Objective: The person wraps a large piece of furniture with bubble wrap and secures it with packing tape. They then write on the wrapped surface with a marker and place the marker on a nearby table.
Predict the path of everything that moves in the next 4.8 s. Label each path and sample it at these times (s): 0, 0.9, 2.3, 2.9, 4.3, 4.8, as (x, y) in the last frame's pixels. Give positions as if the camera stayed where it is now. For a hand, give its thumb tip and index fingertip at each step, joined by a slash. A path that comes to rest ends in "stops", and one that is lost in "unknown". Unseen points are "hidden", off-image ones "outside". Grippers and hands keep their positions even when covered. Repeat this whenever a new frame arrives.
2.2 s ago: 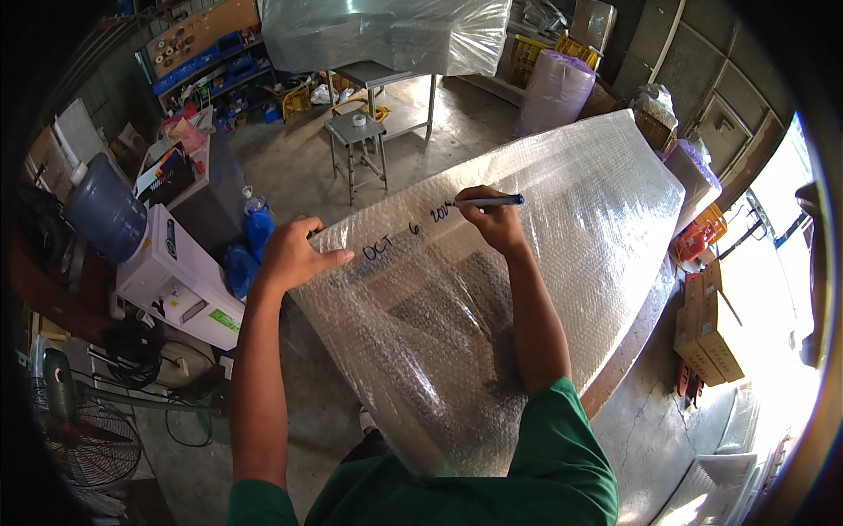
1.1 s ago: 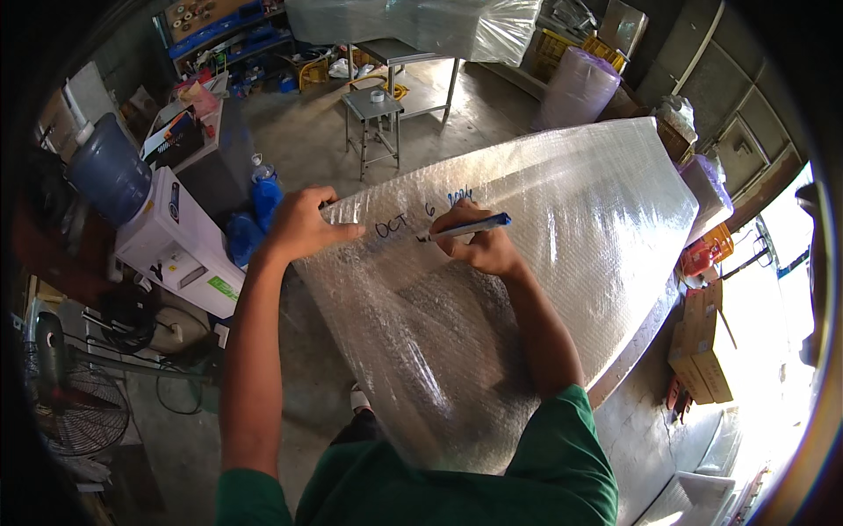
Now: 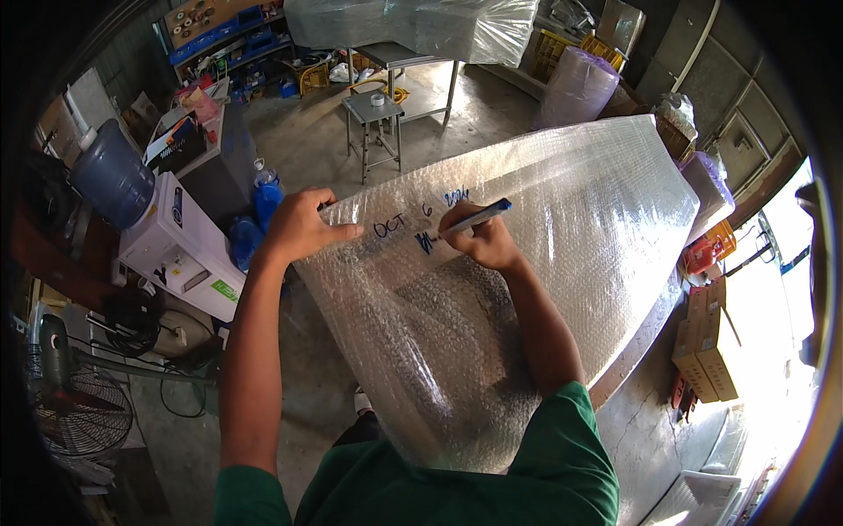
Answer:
blue and gray marker: (474, 218) (482, 215) (597, 215) (217, 200) (269, 90) hidden
left hand: (358, 234)/(332, 209) (357, 234)/(333, 211) (357, 209)/(335, 195) (144, 221)/(231, 178) (252, 95)/(256, 101) (163, 158)/(158, 159)
right hand: (450, 238)/(443, 229) (454, 233)/(448, 225) (579, 240)/(559, 228) (202, 242)/(200, 221) (277, 112)/(280, 109) (333, 139)/(338, 146)

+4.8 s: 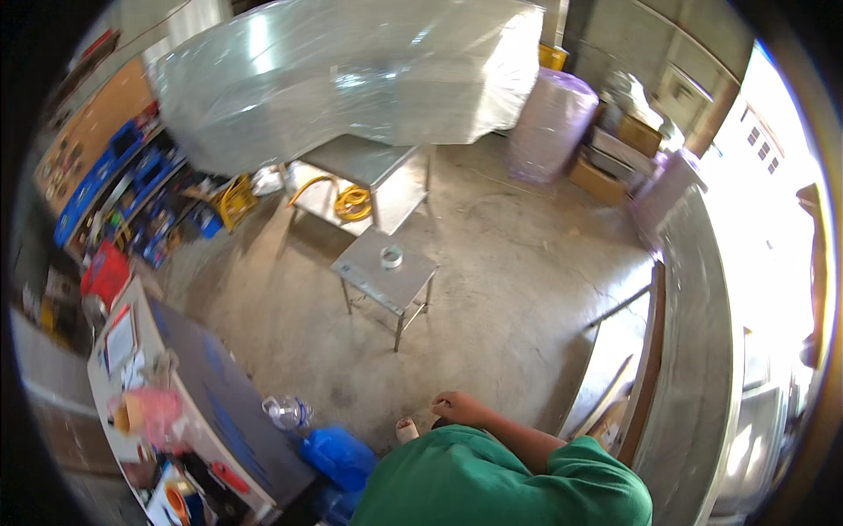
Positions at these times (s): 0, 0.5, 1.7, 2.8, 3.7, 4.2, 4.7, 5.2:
left hand: (169, 507)/(163, 510) (360, 368)/(350, 356) (468, 293)/(460, 299) (519, 212)/(516, 220) (522, 131)/(519, 140) (513, 134)/(513, 144) (519, 157)/(521, 165) (542, 219)/(541, 217)
right hand: (433, 408)/(435, 405) (455, 395)/(458, 394) (539, 339)/(535, 347) (608, 224)/(606, 230) (564, 173)/(565, 178) (483, 117)/(484, 121) (489, 154)/(491, 157) (496, 173)/(498, 175)

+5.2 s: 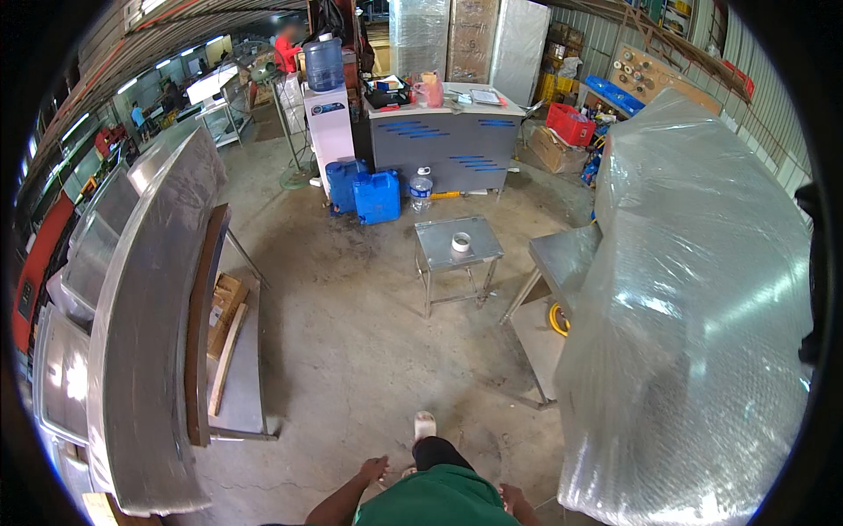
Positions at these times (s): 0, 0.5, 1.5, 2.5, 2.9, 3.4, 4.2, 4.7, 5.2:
small brown clipboard with white paper: hidden hidden (455, 96) (455, 96) (449, 100) (446, 98) (490, 102) stops
black pen on a cord: hidden hidden (452, 90) (452, 90) (452, 90) (452, 90) (452, 90) (469, 103) (468, 86)
left hand: (385, 453)/(390, 466) (297, 408)/(307, 419) (337, 184)/(338, 192) (419, 167)/(417, 173) (421, 166)/(418, 172) (436, 159)/(434, 165) (470, 108)/(465, 110) (468, 106)/(464, 104) (468, 88)/(466, 88)
right hand: (500, 482)/(496, 489) (434, 328)/(435, 335) (434, 246)/(433, 252) (456, 115)/(467, 116) (458, 118)/(465, 121) (453, 113)/(459, 115) (490, 100)/(487, 100) (491, 98)/(490, 99) (511, 102)/(510, 104)

